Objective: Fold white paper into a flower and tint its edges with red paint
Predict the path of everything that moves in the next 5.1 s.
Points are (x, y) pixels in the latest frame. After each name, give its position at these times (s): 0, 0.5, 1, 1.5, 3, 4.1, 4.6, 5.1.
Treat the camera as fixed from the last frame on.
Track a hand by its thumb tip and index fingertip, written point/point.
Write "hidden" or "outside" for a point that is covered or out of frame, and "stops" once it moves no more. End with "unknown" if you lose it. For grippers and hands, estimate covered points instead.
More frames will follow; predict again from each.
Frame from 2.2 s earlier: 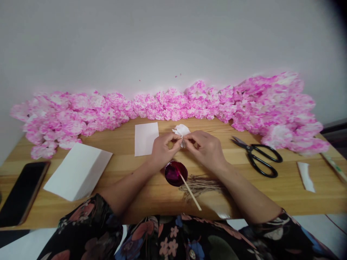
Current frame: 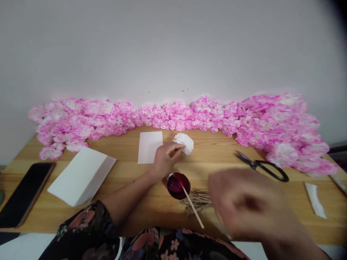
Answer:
right hand: (200, 172)/(201, 181) (191, 151)/(190, 152) (193, 149)/(193, 150) (190, 151)/(187, 151) (190, 152)/(187, 154) (191, 151)/(187, 154) (194, 145)/(190, 143) (192, 146)/(189, 147)

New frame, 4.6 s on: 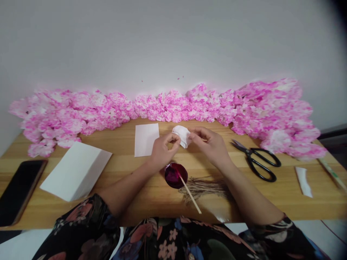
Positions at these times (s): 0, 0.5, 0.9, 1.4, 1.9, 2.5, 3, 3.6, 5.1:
right hand: (191, 135)/(187, 133) (190, 136)/(186, 138) (187, 140)/(182, 140) (186, 140)/(184, 136) (187, 139)/(184, 137) (187, 138)/(184, 139) (188, 135)/(186, 136) (193, 131)/(190, 131) (185, 139)/(185, 139)

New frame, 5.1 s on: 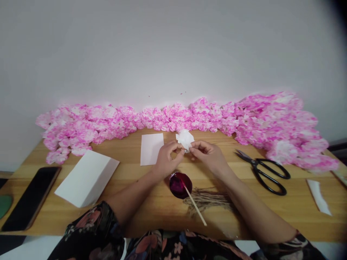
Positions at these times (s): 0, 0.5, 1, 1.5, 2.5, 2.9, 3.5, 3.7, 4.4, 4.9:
white paper flower: (185, 139) (183, 141) (183, 142) (184, 142) (183, 143) (183, 142) (186, 143) (186, 143) (189, 145) (187, 147)
left hand: (184, 151)/(185, 153) (183, 150)/(182, 152) (183, 147)/(181, 149) (185, 149)/(182, 153) (183, 147)/(180, 151) (183, 146)/(179, 149) (186, 153)/(185, 156) (187, 153)/(185, 157) (185, 149)/(183, 151) (188, 152)/(187, 157)
right hand: (189, 149)/(188, 149) (191, 149)/(188, 148) (192, 146)/(191, 149) (189, 150)/(189, 154) (189, 151)/(189, 155) (192, 148)/(190, 148) (191, 147)/(189, 136) (190, 148)/(189, 145) (193, 146)/(190, 147) (191, 148)/(187, 145)

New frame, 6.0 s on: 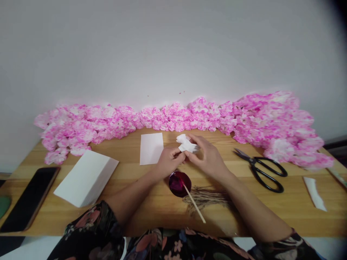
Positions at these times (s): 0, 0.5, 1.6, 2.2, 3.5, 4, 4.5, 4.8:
white paper flower: (186, 144) (187, 146) (184, 141) (181, 139) (184, 142) stops
left hand: (187, 153)/(186, 160) (189, 156)/(187, 164) (185, 146)/(184, 149) (181, 143)/(182, 147) (181, 143)/(183, 152) (185, 148)/(185, 153) stops
right hand: (187, 151)/(185, 136) (187, 149)/(185, 144) (191, 147)/(187, 144) (190, 149)/(189, 149) (193, 147)/(186, 137) (191, 148)/(186, 135) (195, 145)/(188, 136) (192, 146)/(188, 144)

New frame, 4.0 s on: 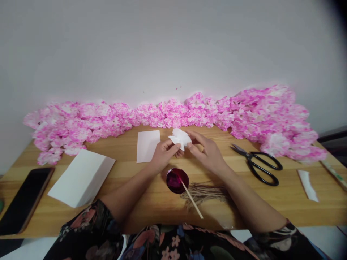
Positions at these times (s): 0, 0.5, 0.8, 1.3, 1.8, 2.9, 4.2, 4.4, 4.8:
left hand: (182, 144)/(182, 150) (180, 144)/(180, 148) (181, 146)/(181, 148) (180, 144)/(180, 149) (180, 146)/(182, 150) (178, 144)/(178, 150) (177, 142)/(176, 146) (178, 141)/(172, 136) (182, 147)/(178, 145)
right hand: (188, 145)/(183, 131) (192, 142)/(185, 133) (189, 143)/(184, 141) (191, 141)/(186, 141) (190, 143)/(187, 145) (192, 140)/(190, 144) (189, 145)/(185, 147) stops

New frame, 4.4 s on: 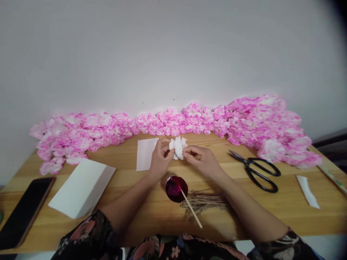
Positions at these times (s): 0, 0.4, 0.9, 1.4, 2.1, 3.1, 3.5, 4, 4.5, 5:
left hand: (176, 149)/(171, 144) (180, 154)/(177, 152) (177, 153)/(177, 154) (177, 154)/(177, 155) (177, 153)/(176, 156) (177, 153)/(175, 155) (180, 155)/(179, 158) (177, 152)/(176, 155) (179, 153)/(178, 156) (178, 153)/(177, 145)
right hand: (185, 154)/(182, 156) (185, 153)/(182, 156) (184, 154)/(181, 155) (186, 150)/(183, 147) (184, 153)/(179, 153) (186, 150)/(182, 152) (185, 150)/(183, 150) (184, 150)/(182, 151) (186, 147)/(185, 152) (181, 155)/(181, 137)

